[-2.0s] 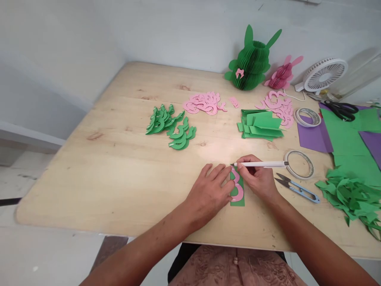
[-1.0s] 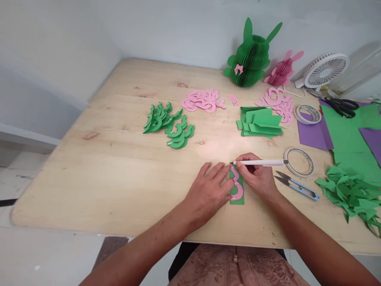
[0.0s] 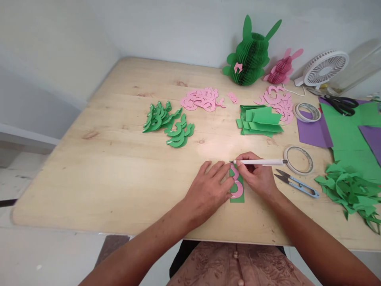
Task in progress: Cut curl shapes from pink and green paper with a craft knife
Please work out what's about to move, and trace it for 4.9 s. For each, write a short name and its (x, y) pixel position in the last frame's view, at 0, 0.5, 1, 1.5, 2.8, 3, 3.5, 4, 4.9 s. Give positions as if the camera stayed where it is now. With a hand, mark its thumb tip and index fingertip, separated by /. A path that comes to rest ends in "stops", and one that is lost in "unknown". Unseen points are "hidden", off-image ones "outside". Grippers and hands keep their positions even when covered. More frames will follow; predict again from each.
white pen-shaped craft knife: (259, 162) (261, 163) (262, 163) (263, 163) (264, 163) (263, 163) (262, 161) (264, 169) (264, 169)
right hand: (236, 163)/(237, 165) (238, 163)/(237, 165) (238, 163)/(239, 166) (239, 164)/(239, 166) (241, 166)/(241, 168) (241, 166)/(241, 168) (240, 166)/(240, 168) (241, 169)/(241, 171) (241, 169)/(241, 172)

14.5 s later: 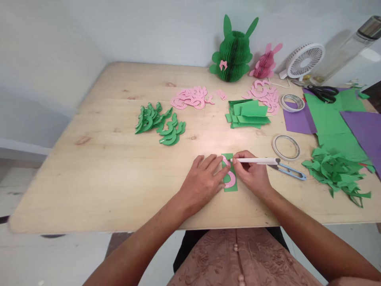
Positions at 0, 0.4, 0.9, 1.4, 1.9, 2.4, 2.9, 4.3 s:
white pen-shaped craft knife: (254, 160) (256, 161) (257, 161) (257, 161) (258, 162) (258, 162) (262, 159) (260, 181)
right hand: (233, 161)/(234, 163) (235, 162)/(235, 164) (236, 163)/(236, 164) (236, 164)/(236, 165) (237, 164)/(237, 166) (237, 164)/(237, 166) (239, 163)/(239, 164) (238, 177)/(236, 178)

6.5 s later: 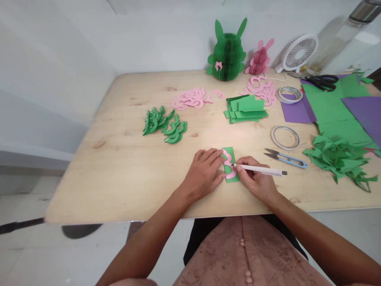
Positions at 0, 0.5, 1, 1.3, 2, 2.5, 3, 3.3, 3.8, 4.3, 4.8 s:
white pen-shaped craft knife: (258, 169) (257, 169) (256, 167) (256, 168) (259, 170) (263, 170) (257, 173) (258, 173) (258, 173) (263, 154) (259, 158)
left hand: (224, 174)/(226, 162) (222, 174)/(226, 163) (220, 177)/(227, 165) (219, 181)/(228, 166) stops
right hand: (237, 167)/(236, 168) (237, 167)/(236, 168) (237, 168)/(236, 168) (237, 168)/(236, 168) (237, 167)/(235, 167) (237, 165)/(235, 164) (235, 167)/(232, 164) (235, 167)/(232, 164) (235, 167)/(233, 165) (239, 156)/(239, 159) (235, 159)/(237, 163)

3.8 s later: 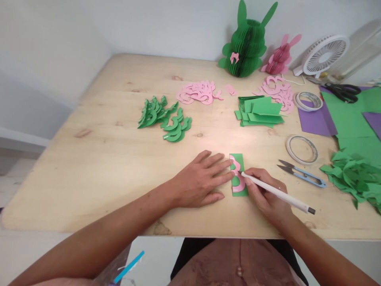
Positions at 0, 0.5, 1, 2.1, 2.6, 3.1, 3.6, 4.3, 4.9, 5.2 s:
white pen-shaped craft knife: (277, 192) (286, 171) (278, 174) stops
right hand: (247, 181)/(244, 177) (254, 169)/(253, 171) (248, 171)/(250, 176) (247, 172)/(248, 176) (247, 172)/(248, 175) (248, 171)/(248, 174) stops

